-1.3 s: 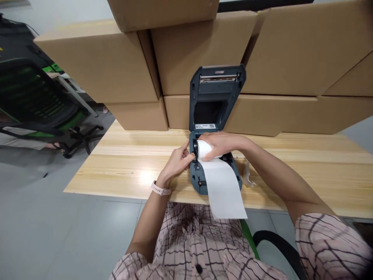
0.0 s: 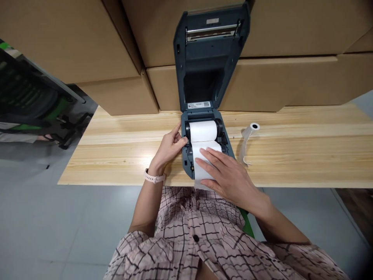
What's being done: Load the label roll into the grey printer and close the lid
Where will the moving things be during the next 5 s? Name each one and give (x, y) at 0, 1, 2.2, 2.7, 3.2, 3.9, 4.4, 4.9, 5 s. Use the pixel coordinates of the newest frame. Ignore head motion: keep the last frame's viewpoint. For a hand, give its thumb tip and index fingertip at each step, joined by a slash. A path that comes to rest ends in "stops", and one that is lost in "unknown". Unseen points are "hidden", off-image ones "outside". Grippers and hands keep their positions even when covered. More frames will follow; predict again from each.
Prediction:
grey label printer's hinged lid: (208, 61) hidden (206, 139) (206, 139) (206, 139) (209, 138) (213, 77) (205, 64) (205, 65)
left hand: (187, 138)/(187, 121) (174, 158)/(178, 149) (189, 178)/(182, 165) (214, 193)/(206, 202) (187, 180)/(189, 189) (183, 178)/(180, 152) (183, 120)/(178, 109) (189, 137)/(184, 114) (187, 138)/(182, 117)

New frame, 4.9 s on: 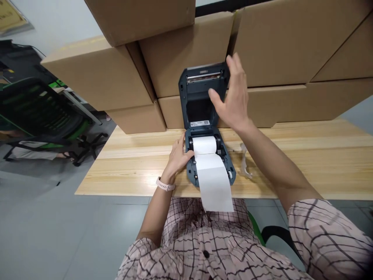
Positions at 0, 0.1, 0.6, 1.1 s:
white label roll: (205, 145) (205, 145) (203, 147) (245, 122)
right hand: (209, 92)/(215, 67) (207, 110)/(206, 97) (203, 156)/(187, 133) (240, 135)/(235, 99)

